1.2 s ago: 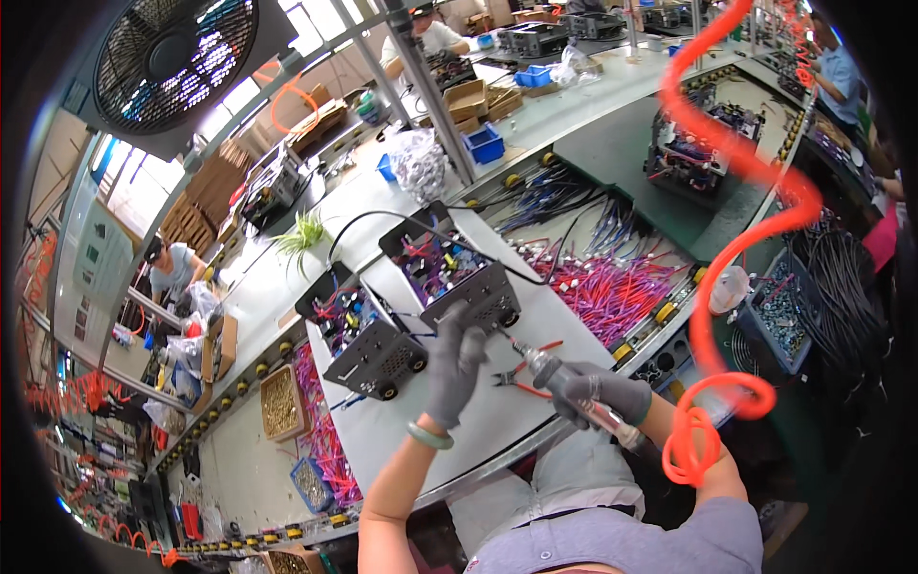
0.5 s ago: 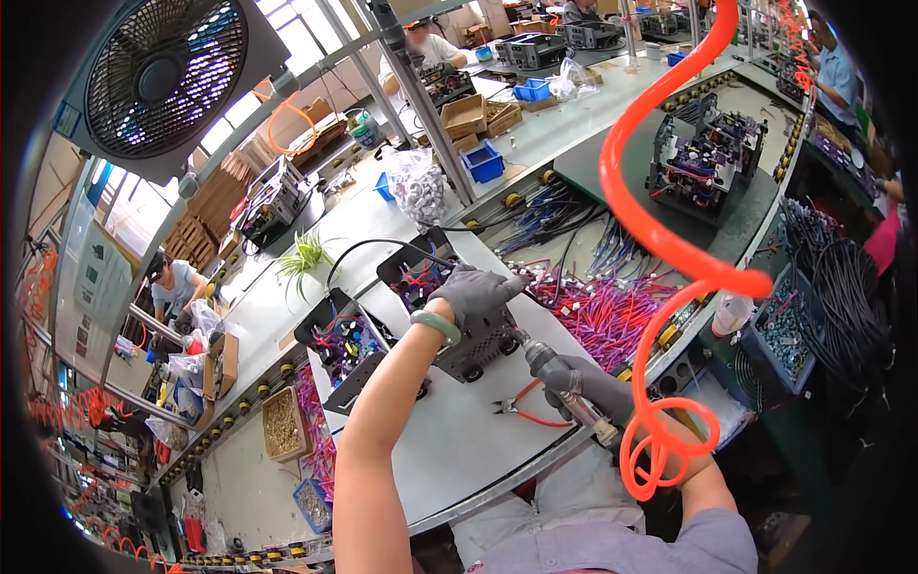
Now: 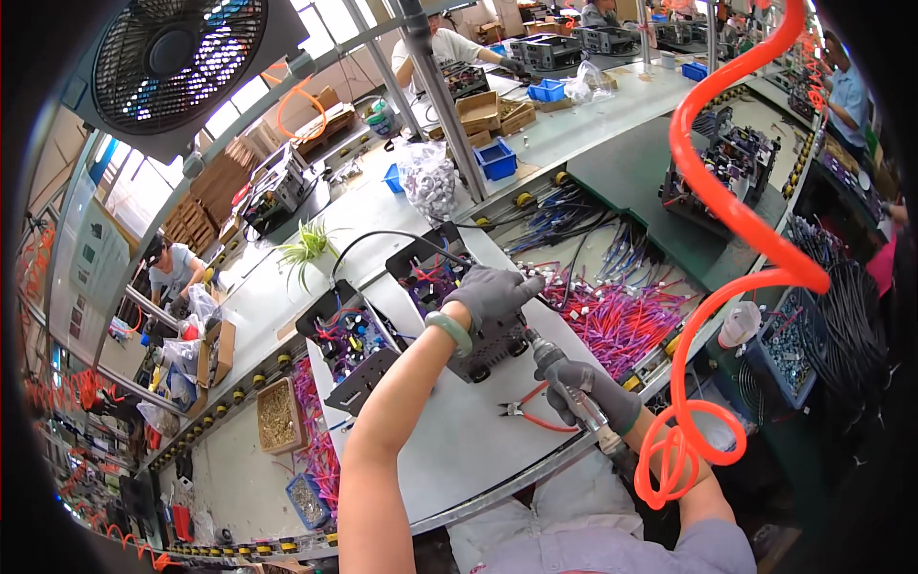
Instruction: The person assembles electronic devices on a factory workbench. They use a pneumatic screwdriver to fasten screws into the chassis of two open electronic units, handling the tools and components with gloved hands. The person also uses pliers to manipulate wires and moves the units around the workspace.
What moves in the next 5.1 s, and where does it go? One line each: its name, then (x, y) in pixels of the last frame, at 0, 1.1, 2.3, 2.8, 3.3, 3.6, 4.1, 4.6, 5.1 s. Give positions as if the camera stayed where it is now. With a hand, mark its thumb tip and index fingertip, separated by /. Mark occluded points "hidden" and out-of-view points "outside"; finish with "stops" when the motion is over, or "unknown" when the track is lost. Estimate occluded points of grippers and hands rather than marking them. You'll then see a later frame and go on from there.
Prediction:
pneumatic screwdriver: (572, 392) (797, 324) (785, 327) stops
red-handled cutting pliers: (529, 410) (529, 410) (540, 420) (564, 397) (569, 386) (588, 395) (716, 403) (706, 427) (661, 437)
black electronic unit with power cord: (456, 301) (453, 303) (394, 346) (259, 435) stops
black electronic unit with power cord: (354, 349) (354, 349) (310, 378) (217, 447) stops
light grey work pallet: (466, 409) (466, 409) (408, 428) (313, 442) stops
orange coiled air hose: (767, 258) (761, 212) (748, 208) stops
left hand: (539, 280)/(512, 299) (514, 285)/(504, 271) (532, 368)/(532, 374) (464, 423)/(457, 416) (526, 399)/(529, 387) (560, 397)/(565, 383) (632, 436)/(640, 414) (591, 433)/(589, 417) (594, 433)/(591, 419)
right hand: (556, 369)/(543, 379) (793, 328)/(805, 316) (568, 424)/(560, 414) (576, 402)/(572, 389) (556, 402)/(564, 386) (563, 414)/(573, 404) (691, 410)/(700, 405) (696, 438)/(700, 425) (665, 444)/(667, 432)

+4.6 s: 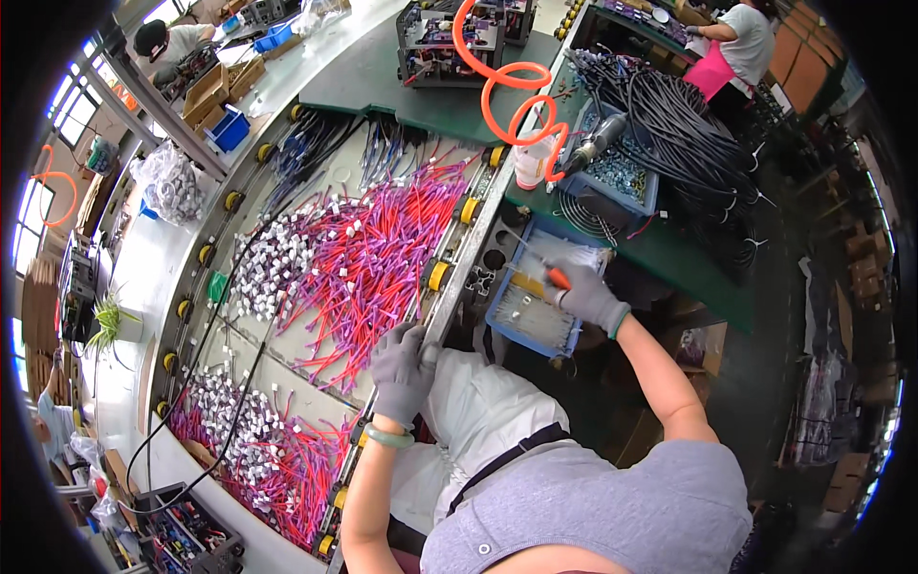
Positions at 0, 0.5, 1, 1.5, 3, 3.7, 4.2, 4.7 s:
red-handled cutting pliers: (555, 276) (514, 307) (513, 307) (635, 189) (372, 302) (342, 254) (371, 241) (356, 412)
dark green work pallet: (423, 79) (423, 79) (423, 79) (423, 79) (350, 179) (284, 369) (273, 391) (265, 399)
open chassis with purple circuit board: (449, 46) (449, 46) (449, 46) (449, 46) (351, 146) (225, 440) (209, 488) (217, 471)
open chassis with purple circuit board: (499, 14) (499, 14) (499, 14) (499, 14) (424, 50) (256, 252) (273, 278) (270, 283)
left hand: (432, 343)/(421, 328) (434, 342)/(423, 329) (431, 346)/(419, 333) (432, 345)/(420, 334) (392, 412)/(361, 396) (209, 448)/(205, 428) (282, 497)/(269, 501) (286, 460)/(282, 443)
right hand: (553, 291)/(549, 276) (524, 311)/(519, 299) (520, 313)/(507, 299) (619, 190)/(623, 180) (386, 298)/(372, 284) (335, 274)/(352, 213) (365, 258)/(357, 236) (382, 414)/(349, 401)

